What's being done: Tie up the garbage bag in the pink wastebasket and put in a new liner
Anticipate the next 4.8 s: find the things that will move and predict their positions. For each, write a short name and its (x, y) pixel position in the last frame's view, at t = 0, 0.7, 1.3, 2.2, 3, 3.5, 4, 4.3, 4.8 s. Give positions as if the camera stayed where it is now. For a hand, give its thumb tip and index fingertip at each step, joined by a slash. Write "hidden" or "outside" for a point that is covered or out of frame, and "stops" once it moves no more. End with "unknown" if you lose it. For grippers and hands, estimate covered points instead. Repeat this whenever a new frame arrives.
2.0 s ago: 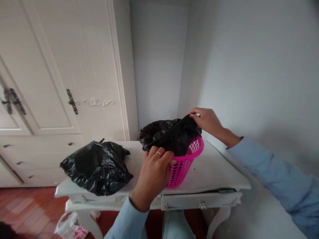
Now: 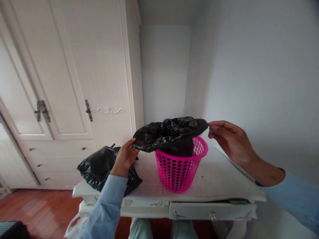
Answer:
filled black garbage bag: (172, 137) (177, 142) (175, 151) (171, 147) (170, 150) (178, 142) (180, 139) stops
left hand: (136, 140)/(136, 137) (119, 154)/(115, 151) (132, 146)/(135, 150) unknown
right hand: (210, 127)/(209, 126) (223, 138)/(220, 136) (207, 136)/(205, 142) (206, 130)/(201, 136) (220, 160)/(215, 143) (213, 133)/(210, 132) (215, 122)/(218, 125) (219, 137)/(219, 128) (206, 118)/(202, 118)

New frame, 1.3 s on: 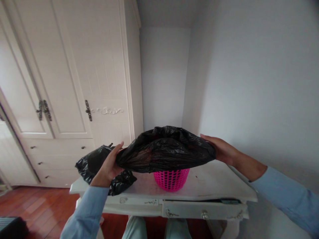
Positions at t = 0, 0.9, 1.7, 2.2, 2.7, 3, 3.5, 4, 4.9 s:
filled black garbage bag: (167, 150) (164, 147) (163, 149) (169, 141) (172, 139) (171, 140) (172, 139) (171, 143) (171, 145)
right hand: (198, 136)/(196, 142) (197, 130)/(194, 136) (211, 159)/(207, 143) (203, 133)/(201, 132) (208, 123)/(210, 126) (211, 138)/(212, 129) (197, 118)/(195, 119) (187, 122)/(181, 120) (165, 123)/(162, 121)

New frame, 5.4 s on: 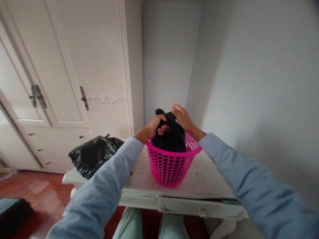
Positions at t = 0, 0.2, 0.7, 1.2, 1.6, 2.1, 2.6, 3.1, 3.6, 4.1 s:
left hand: (167, 120)/(164, 122) (166, 120)/(167, 120) (160, 114)/(166, 114) (170, 118)/(170, 119) (168, 117)/(168, 119) (163, 117)/(166, 116) (160, 119)/(163, 114) (167, 122)/(172, 116) (166, 124)/(172, 118) (161, 121)/(164, 114)
right hand: (171, 109)/(168, 110) (169, 111)/(173, 118) (164, 120)/(165, 122) (166, 128)/(165, 121) (167, 126)/(168, 126) (170, 119)/(167, 111) (169, 121)/(163, 123) (166, 132)/(166, 129) (168, 129)/(168, 129) (170, 117)/(168, 118)

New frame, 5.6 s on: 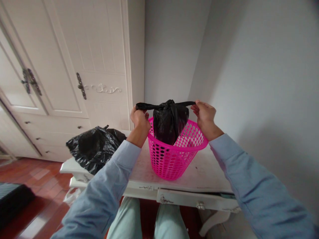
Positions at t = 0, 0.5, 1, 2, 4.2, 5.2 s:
filled black garbage bag: (170, 123) (176, 134) (178, 135) (179, 126) (223, 169) (223, 169)
empty black bin liner: (96, 148) (96, 148) (96, 148) (96, 148) (96, 148) (103, 151)
left hand: (145, 110)/(142, 105) (159, 109)/(159, 107) (170, 112)/(171, 108) (168, 135)/(162, 145) (156, 136)/(161, 128) (108, 148)/(111, 148)
right hand: (195, 101)/(196, 103) (180, 104)/(180, 107) (170, 118)/(171, 115) (175, 98)/(180, 97) unknown

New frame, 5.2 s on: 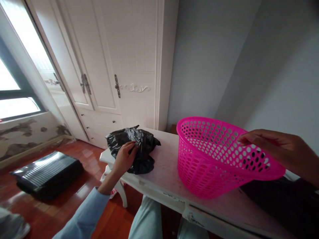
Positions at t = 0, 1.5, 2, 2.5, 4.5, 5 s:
empty black bin liner: (134, 149) hidden (259, 107) (247, 127) hidden hidden
left hand: (137, 146)/(140, 146) (140, 117)/(138, 116) (183, 91)/(178, 96) (174, 118)/(171, 109) unknown

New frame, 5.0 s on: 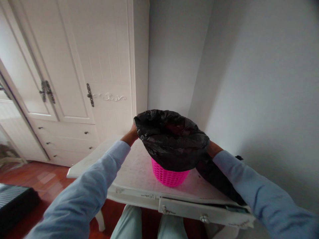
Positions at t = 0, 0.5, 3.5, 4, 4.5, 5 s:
empty black bin liner: hidden (173, 148) (160, 155) (164, 158) (160, 148) (158, 140)
pink plastic wastebasket: (170, 174) (170, 174) (152, 161) (161, 164) (156, 152) (155, 166)

